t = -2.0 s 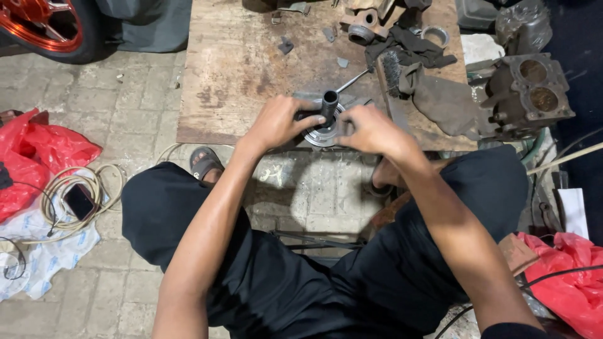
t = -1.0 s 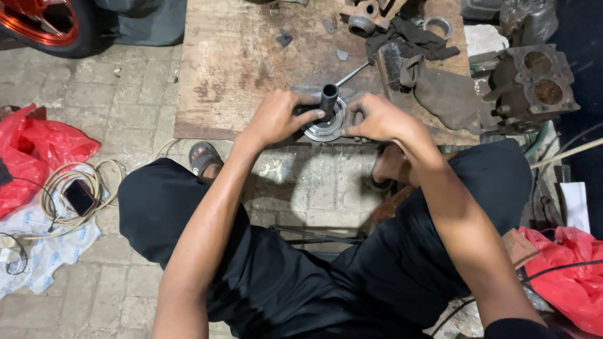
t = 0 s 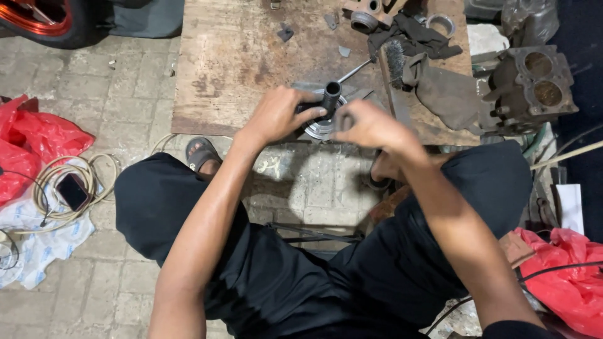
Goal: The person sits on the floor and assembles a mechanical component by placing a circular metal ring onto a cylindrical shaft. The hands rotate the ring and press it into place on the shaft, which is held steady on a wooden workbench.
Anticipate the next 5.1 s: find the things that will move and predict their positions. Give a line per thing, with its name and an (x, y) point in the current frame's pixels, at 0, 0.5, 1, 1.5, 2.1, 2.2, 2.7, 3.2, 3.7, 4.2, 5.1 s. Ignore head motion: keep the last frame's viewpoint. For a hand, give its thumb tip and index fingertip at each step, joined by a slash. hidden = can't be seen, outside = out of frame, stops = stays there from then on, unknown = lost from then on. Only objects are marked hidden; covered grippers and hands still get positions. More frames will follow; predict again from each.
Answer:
right hand: (336, 138)/(341, 135) (335, 137)/(343, 135) (334, 136)/(340, 134) (338, 135)/(344, 132) (368, 100)/(369, 95) (368, 102)/(370, 98) (349, 120)/(351, 114) (344, 128)/(346, 120) (338, 131)/(340, 126) (342, 130)/(343, 121) (341, 133)/(346, 123)

